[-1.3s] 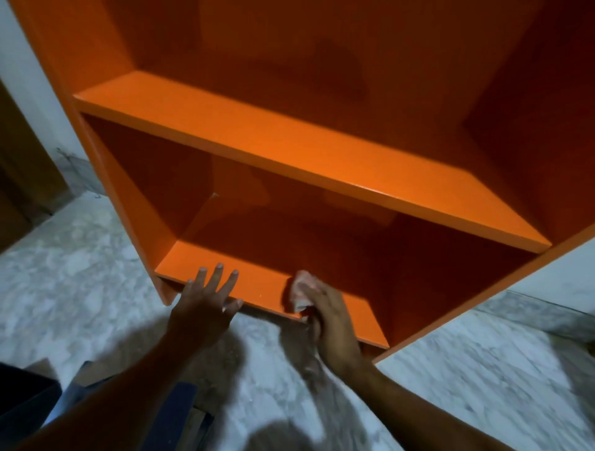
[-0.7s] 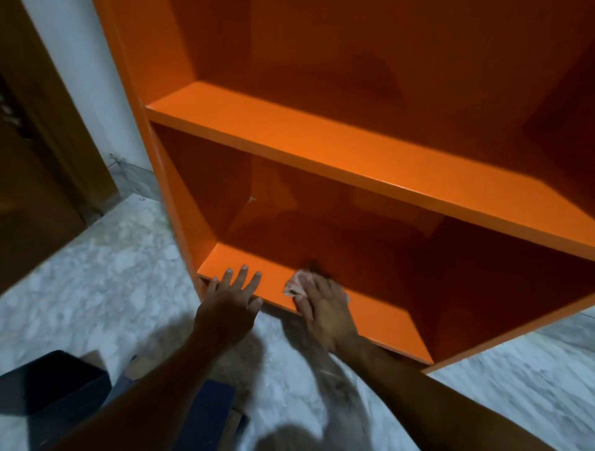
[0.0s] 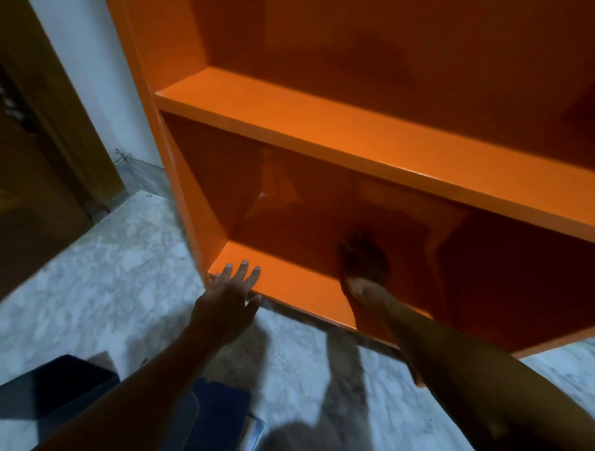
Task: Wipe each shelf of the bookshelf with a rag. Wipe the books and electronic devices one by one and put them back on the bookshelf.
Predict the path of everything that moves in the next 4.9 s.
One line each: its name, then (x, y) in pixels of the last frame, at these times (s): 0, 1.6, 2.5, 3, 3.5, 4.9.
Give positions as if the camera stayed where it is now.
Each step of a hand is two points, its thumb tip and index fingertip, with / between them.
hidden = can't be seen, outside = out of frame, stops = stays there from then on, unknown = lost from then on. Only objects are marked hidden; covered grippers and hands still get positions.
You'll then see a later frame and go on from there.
white rag with red stripes: (351, 253) (217, 263) hidden hidden (326, 405) (296, 267)
blue Chinese math textbook: (210, 420) (210, 420) (210, 420) (210, 420) (176, 433) (138, 323)
left hand: (258, 296)/(255, 267) (186, 290)/(195, 254) unknown
right hand: (344, 255)/(336, 248) (212, 275)/(214, 252) unknown

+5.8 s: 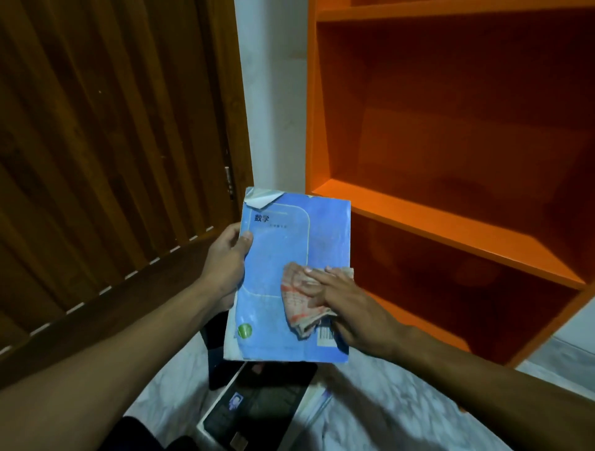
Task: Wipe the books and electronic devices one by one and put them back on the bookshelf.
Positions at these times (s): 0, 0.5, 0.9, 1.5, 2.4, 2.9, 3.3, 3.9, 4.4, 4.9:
white rag with red stripes: (305, 299) (319, 279) (285, 237) (288, 369) (334, 260) (298, 280) (309, 281) (320, 228) (303, 310) (291, 216)
blue Chinese math textbook: (292, 276) (285, 286) (318, 294) (268, 260) (295, 284) (283, 258) (289, 278) (287, 273) (247, 263) (301, 303)
left hand: (250, 229)/(260, 229) (245, 236)/(256, 245) (281, 254)/(286, 248) (222, 237)/(227, 234) (265, 245)/(235, 225) (269, 254)/(264, 227) (265, 242)/(263, 218) (268, 218)/(269, 190) (220, 225)/(221, 208) (279, 244)/(286, 226)
right hand: (327, 304)/(311, 303) (341, 277)/(316, 258) (302, 259)/(285, 234) (301, 358)/(295, 363) (319, 266)/(314, 254) (293, 297)/(290, 269) (304, 283)/(298, 260) (313, 231)/(301, 223) (304, 301)/(291, 292) (297, 230)/(287, 210)

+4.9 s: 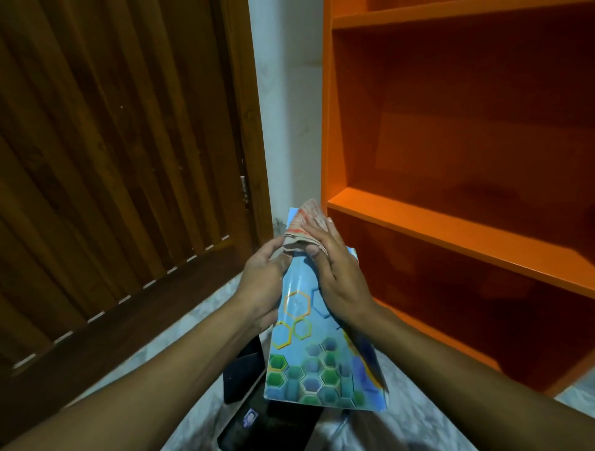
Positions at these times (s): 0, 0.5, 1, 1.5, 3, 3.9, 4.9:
white rag with red stripes: (305, 229) (275, 317) (291, 351) (361, 310) (437, 198) (361, 292) (345, 308)
blue Chinese math textbook: (316, 321) (277, 269) (265, 270) (300, 266) (380, 120) (375, 125) (375, 125)
black Cyber Law book: (270, 423) (270, 423) (270, 423) (270, 423) (270, 423) (270, 423) (284, 394)
left hand: (293, 257)/(301, 239) (242, 250)/(255, 236) (236, 234)/(242, 216) (263, 230)/(264, 211) (352, 150)/(349, 145) (283, 292)/(282, 283) (269, 362)/(265, 364)
right hand: (312, 243)/(301, 222) (271, 380)/(264, 319) (297, 331)/(287, 319) (350, 263)/(346, 258) (432, 160)/(430, 162) (358, 275)/(358, 273) (357, 290)/(348, 291)

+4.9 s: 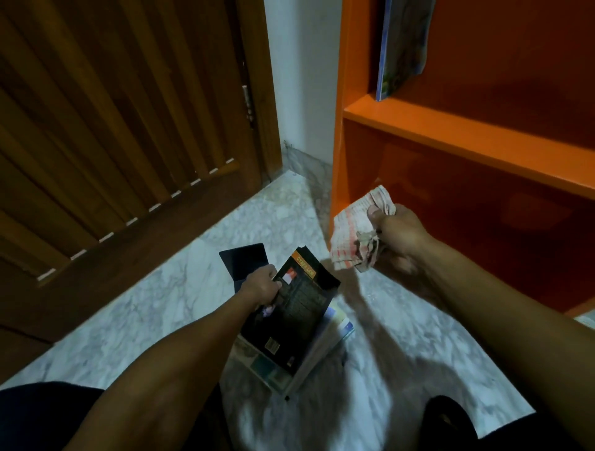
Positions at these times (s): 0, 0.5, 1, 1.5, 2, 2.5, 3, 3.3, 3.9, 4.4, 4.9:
white rag with red stripes: (358, 231) (370, 214) (390, 189) (430, 166) (362, 178) (324, 243) (357, 166) (303, 228) (347, 249) (352, 219) (337, 214)
black Cyber Law book: (292, 310) (302, 196) (329, 185) (346, 195) (365, 183) (294, 177) (349, 259) (311, 195) (278, 171) (283, 202) (299, 176)
left hand: (278, 282)/(274, 284) (261, 185)/(267, 187) (288, 175)/(283, 142) (289, 167)/(300, 159) (295, 161)/(310, 156) (251, 157)/(264, 166) (317, 193)/(328, 206) (272, 179)/(283, 177) (236, 158)/(252, 154) (303, 164)/(266, 127) (275, 168)/(264, 131)
right hand: (373, 212)/(363, 213) (373, 204)/(360, 199) (365, 194)/(355, 182) (459, 139)/(448, 137) (362, 210)/(335, 170) (345, 241)/(325, 240) (342, 178)/(347, 140) (308, 249)/(290, 218) (358, 216)/(334, 221) (329, 219)/(328, 203) (350, 195)/(339, 193)

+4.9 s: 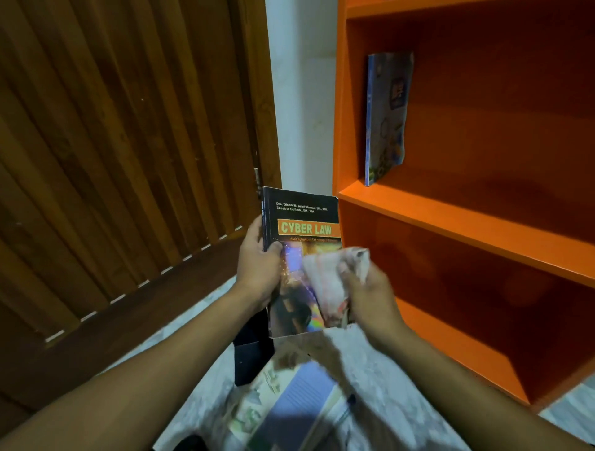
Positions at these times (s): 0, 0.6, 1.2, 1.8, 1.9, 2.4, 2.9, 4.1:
white rag with red stripes: (333, 282) (346, 240) (331, 306) (298, 265) (287, 289) (326, 331) (369, 264) (453, 176)
black Cyber Law book: (300, 260) (339, 277) (276, 274) (295, 282) (283, 270) (276, 262) (346, 195) (422, 89)
left hand: (280, 242)/(273, 212) (301, 242)/(290, 204) (243, 235)/(236, 212) (276, 251)/(279, 236) (255, 245)/(261, 232) (245, 221)/(249, 204) (285, 205)/(295, 181) (373, 148)/(369, 141)
right hand: (343, 265)/(334, 264) (347, 246)/(342, 231) (348, 270)/(334, 282) (301, 281)/(299, 255) (295, 307)/(289, 277) (320, 281)/(323, 279) (363, 222)/(362, 212) (467, 134)/(472, 132)

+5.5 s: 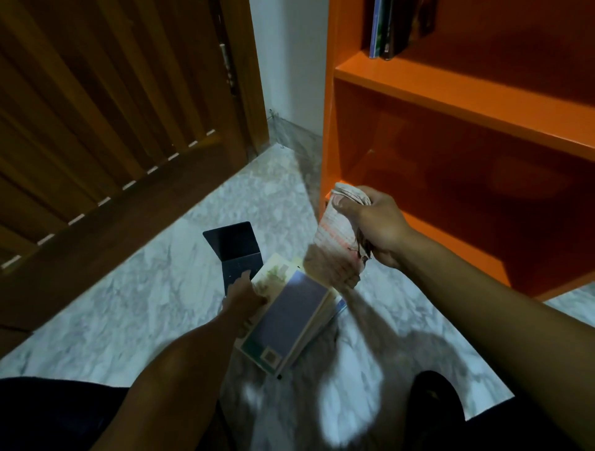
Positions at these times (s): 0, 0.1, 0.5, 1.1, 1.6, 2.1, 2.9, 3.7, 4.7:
white rag with red stripes: (338, 240) (343, 227) (355, 212) (376, 114) (286, 243) (386, 100) (283, 267) (345, 191) (483, 77)
blue and green 'kolam hias' book: (282, 313) (281, 312) (274, 255) (304, 189) (270, 146) (300, 205) (235, 127) (272, 188) (310, 197)
left hand: (265, 300)/(248, 276) (263, 290)/(257, 278) (255, 221)/(263, 221) (255, 141)/(267, 144) (213, 126)/(224, 128) (265, 157)/(277, 162) (181, 128)/(189, 117) (271, 134)/(237, 96) (260, 143)/(268, 106)
right hand: (336, 199)/(335, 191) (346, 194)/(343, 188) (371, 191)/(356, 198) (360, 135)/(355, 94) (305, 252)/(284, 239) (398, 84)/(380, 82) (293, 244)/(281, 250) (327, 186)/(322, 188) (460, 61)/(453, 46)

